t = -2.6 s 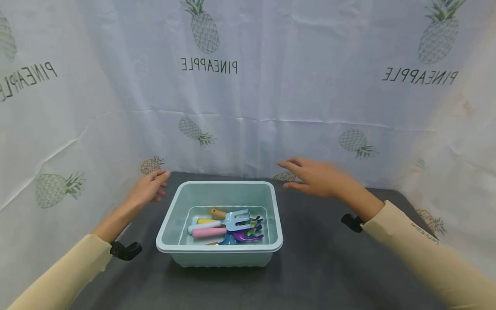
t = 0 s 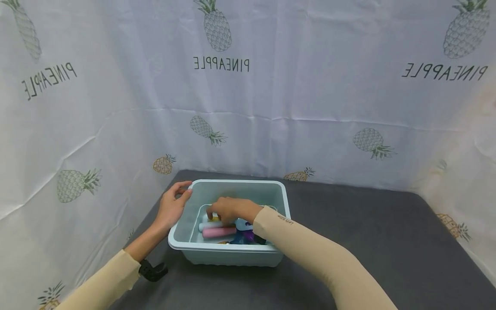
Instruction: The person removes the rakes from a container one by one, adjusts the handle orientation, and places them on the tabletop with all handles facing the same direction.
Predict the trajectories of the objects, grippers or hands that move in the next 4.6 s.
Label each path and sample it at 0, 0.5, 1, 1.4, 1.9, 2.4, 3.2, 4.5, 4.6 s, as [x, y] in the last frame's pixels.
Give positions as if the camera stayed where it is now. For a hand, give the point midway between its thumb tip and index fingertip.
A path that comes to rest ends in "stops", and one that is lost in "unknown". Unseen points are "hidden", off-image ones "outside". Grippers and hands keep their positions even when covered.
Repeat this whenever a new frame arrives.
light blue hand rake: [233, 223] [233, 222] [229, 212] [233, 201] [256, 192] [305, 186] [336, 208] [334, 215] [334, 215]
right hand: [213, 225] [212, 224] [211, 213] [217, 201] [243, 189] [291, 183] [326, 205] [323, 213] [323, 213]

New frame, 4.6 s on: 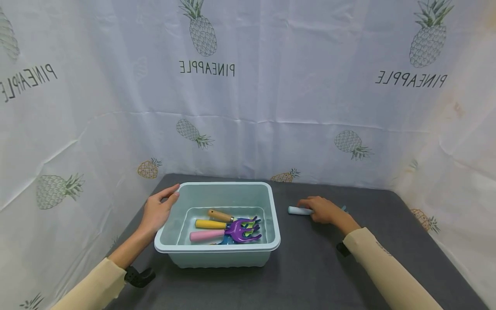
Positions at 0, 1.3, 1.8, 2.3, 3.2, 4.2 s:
right hand: [308, 212] [275, 184] [231, 193] [209, 218] [208, 239] [200, 229]

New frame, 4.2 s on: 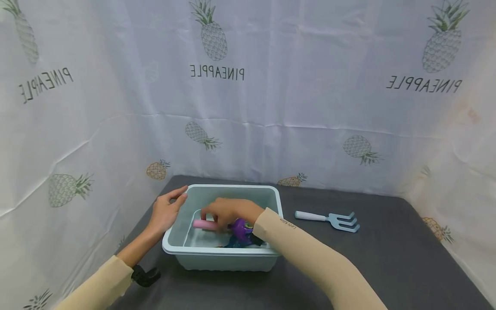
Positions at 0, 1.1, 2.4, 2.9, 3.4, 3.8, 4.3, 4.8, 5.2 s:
purple rake with pink handle: [229, 227] [257, 192] [332, 214] [336, 232] [334, 239] stops
right hand: [207, 231] [235, 194] [311, 211] [318, 229] [317, 238] [316, 238] [317, 237] [320, 237] [318, 223]

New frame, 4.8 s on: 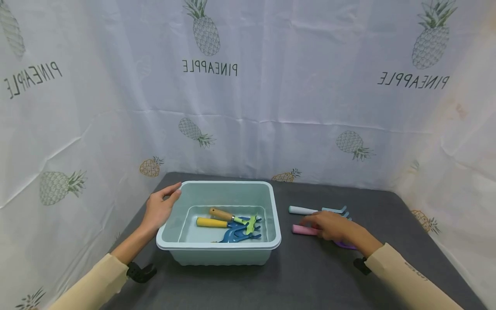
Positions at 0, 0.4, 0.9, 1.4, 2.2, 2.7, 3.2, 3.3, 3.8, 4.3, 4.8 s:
right hand: [313, 231] [311, 218] [293, 201] [259, 192] [218, 198] [214, 212] [214, 214] stops

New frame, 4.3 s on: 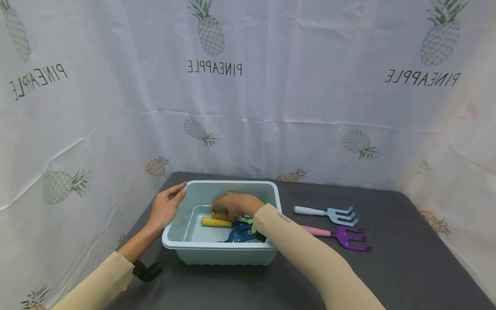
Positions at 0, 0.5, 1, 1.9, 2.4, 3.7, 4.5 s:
green rake with wooden handle: [238, 219] [237, 217] [237, 212] [244, 199] [264, 195] [337, 233] [338, 259]
right hand: [221, 218] [219, 217] [217, 212] [223, 198] [244, 196] [318, 228] [321, 257]

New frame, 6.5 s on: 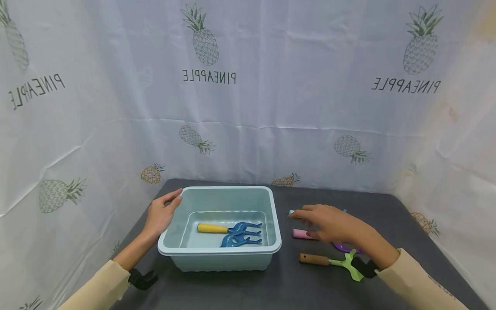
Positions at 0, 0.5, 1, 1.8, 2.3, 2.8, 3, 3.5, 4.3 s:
right hand: [299, 229] [278, 214] [241, 206] [214, 210] [212, 217] [207, 222] [207, 223] [209, 227] [209, 227]

